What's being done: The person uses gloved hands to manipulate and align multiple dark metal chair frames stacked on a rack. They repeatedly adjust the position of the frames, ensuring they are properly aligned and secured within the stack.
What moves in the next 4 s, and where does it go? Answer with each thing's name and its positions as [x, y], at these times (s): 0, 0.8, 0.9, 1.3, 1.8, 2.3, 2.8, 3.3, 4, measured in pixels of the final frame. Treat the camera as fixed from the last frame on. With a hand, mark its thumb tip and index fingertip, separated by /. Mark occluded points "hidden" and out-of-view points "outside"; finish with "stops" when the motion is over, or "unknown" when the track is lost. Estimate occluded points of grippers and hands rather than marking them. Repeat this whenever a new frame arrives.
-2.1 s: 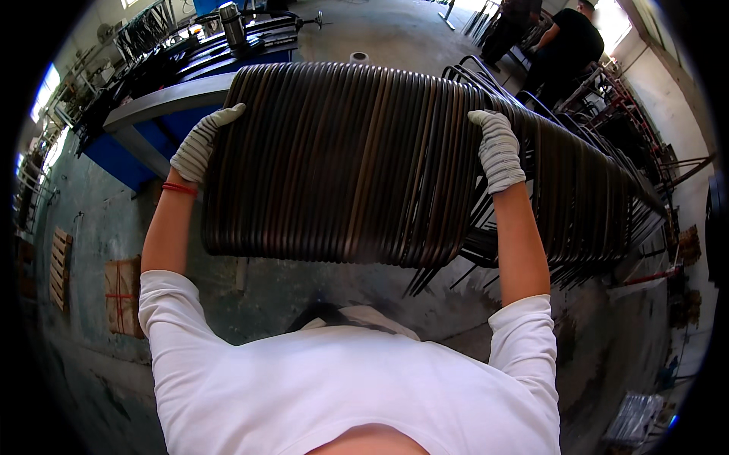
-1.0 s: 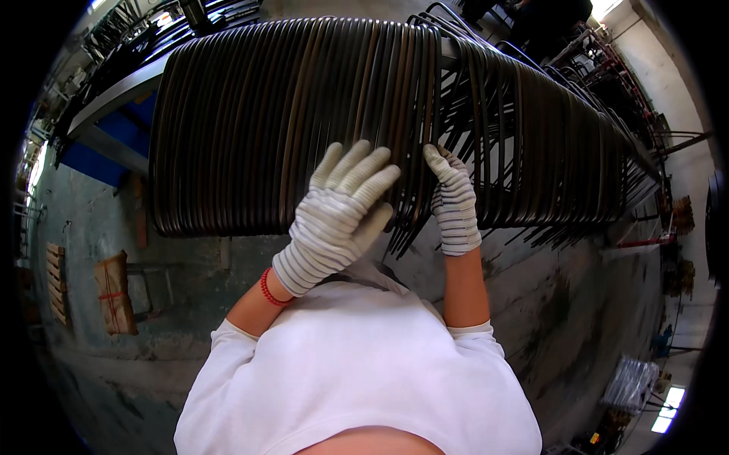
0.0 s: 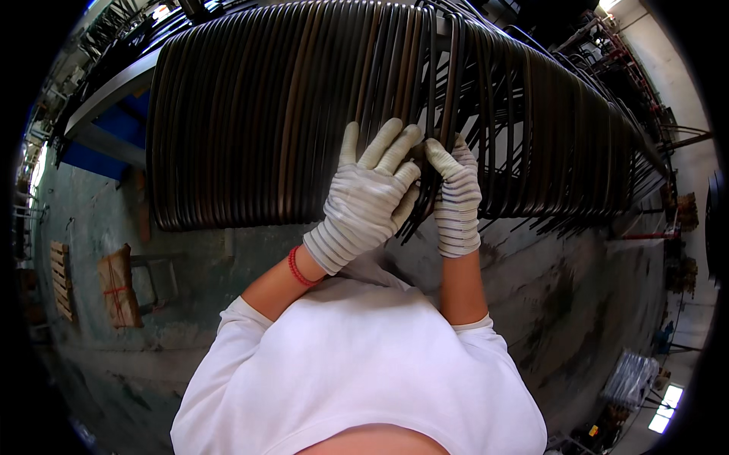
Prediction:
stack of dark metal chair frames: [298, 114] [309, 127] [305, 127] [299, 134] stops
left hand: [411, 188]/[410, 175] [393, 222]/[405, 167] [390, 223]/[395, 168] [373, 218]/[367, 165] [373, 222]/[376, 167] [379, 221]/[381, 170] [377, 222]/[377, 169] stops
right hand: [430, 138]/[431, 129] [417, 219]/[418, 184] [411, 219]/[412, 185] [392, 218]/[394, 184] [388, 217]/[392, 185] [415, 211]/[423, 183] [424, 220]/[427, 183] [415, 217]/[422, 179] [415, 214]/[421, 181]

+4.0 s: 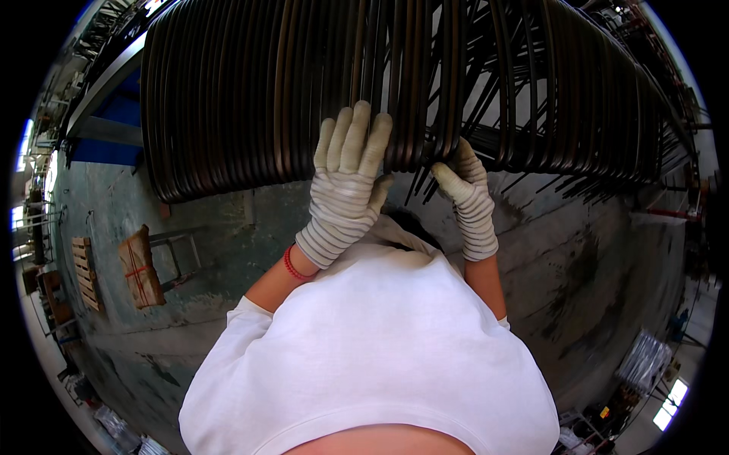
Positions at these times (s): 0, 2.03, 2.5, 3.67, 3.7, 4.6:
stack of dark metal chair frames: [298, 85] [201, 110] [198, 107] [203, 107] [202, 108] [219, 96]
left hand: [384, 178]/[385, 118] [190, 186]/[195, 172] [195, 194]/[186, 170] [193, 190]/[192, 168] [192, 191]/[191, 168] [215, 186]/[212, 165]
right hand: [431, 168]/[437, 132] [186, 178]/[176, 155] [204, 202]/[179, 171] [221, 203]/[197, 176] [220, 203]/[197, 177] [224, 198]/[200, 178]

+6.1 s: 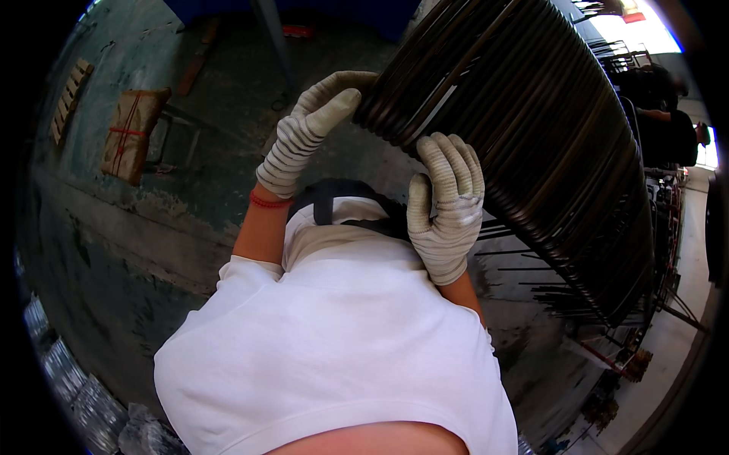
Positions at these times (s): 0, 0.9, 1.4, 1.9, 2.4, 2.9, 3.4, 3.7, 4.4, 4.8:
stack of dark metal chair frames: [503, 98] [514, 96] [513, 100] [513, 101] [509, 99] [508, 97] [511, 99] [509, 97] [520, 104] [520, 105]
left hand: [360, 95]/[377, 80] [372, 108]/[380, 94] [371, 114]/[380, 86] [375, 120]/[376, 65] [403, 113]/[390, 71] [401, 117]/[391, 83] [400, 115]/[387, 92] [407, 111]/[388, 58] [411, 119]/[410, 46] [410, 118]/[409, 50]
right hand: [417, 177]/[422, 142] [378, 174]/[393, 113] [378, 177]/[394, 118] [372, 172]/[396, 110] [352, 166]/[384, 126] [370, 174]/[389, 142] [364, 175]/[403, 125] [359, 176]/[399, 129] [392, 178]/[413, 153] [390, 175]/[433, 122]

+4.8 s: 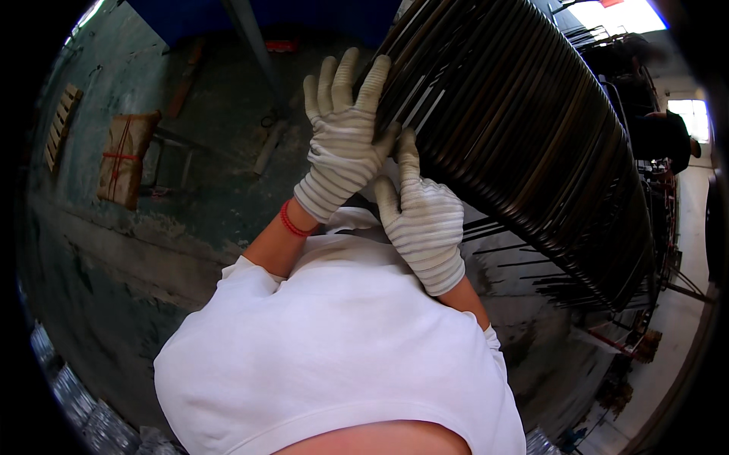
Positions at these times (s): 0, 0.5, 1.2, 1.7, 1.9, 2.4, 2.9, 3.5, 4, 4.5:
left hand: [394, 126]/[386, 59] [415, 136]/[413, 70] [431, 152]/[443, 125] [433, 156]/[436, 135] [433, 155]/[435, 135] [438, 169]/[450, 145] [438, 168]/[447, 151] [438, 169]/[460, 154] [428, 167]/[456, 161] [448, 178]/[480, 167]
right hand: [380, 182]/[416, 128] [371, 195]/[390, 195] [390, 193]/[405, 175] [425, 184]/[435, 164] [422, 188]/[442, 157] [401, 195]/[418, 187] [434, 192]/[446, 177] [418, 195]/[442, 163] [456, 196]/[471, 174] [431, 199]/[447, 178]

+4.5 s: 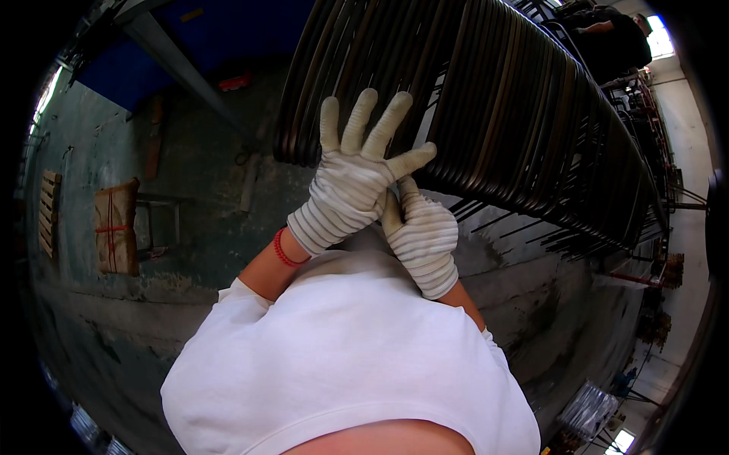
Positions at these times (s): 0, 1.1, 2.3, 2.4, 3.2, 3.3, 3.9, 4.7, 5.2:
left hand: [397, 172]/[424, 151] [409, 176]/[443, 157] [414, 175]/[446, 159] [412, 175]/[443, 159] [434, 186]/[469, 173] [431, 185]/[466, 171] [421, 182]/[459, 168] [443, 190]/[476, 172] [446, 190]/[480, 173]
right hand: [389, 196]/[400, 170] [402, 194]/[415, 174] [441, 203]/[446, 186] [445, 201]/[457, 179] [428, 200]/[439, 189] [442, 201]/[445, 192] [456, 199]/[469, 176] [468, 208]/[468, 197] [460, 199]/[478, 178]

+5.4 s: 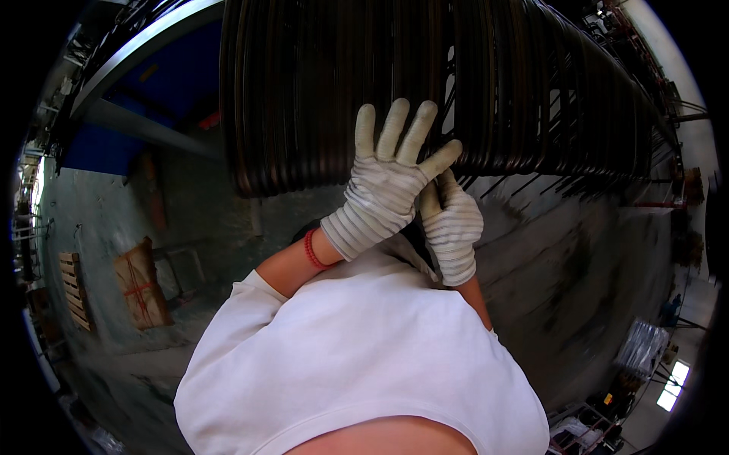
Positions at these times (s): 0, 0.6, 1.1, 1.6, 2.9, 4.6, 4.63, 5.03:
stack of dark metal chair frames: [376, 80] [385, 78] [386, 83] [383, 75] [387, 68] [379, 72] stops
left hand: [418, 172]/[453, 145] [397, 170]/[435, 143] [388, 169]/[426, 141] [395, 169]/[426, 140] [405, 171]/[437, 149] [444, 170]/[476, 148] [441, 170]/[475, 148] [430, 165]/[469, 149]
right hand: [425, 177]/[434, 164] [535, 213]/[543, 183] [538, 225]/[534, 177] [467, 202]/[467, 156] [442, 192]/[454, 161] [450, 194]/[454, 177] [454, 192]/[456, 179] [472, 182]/[470, 174]

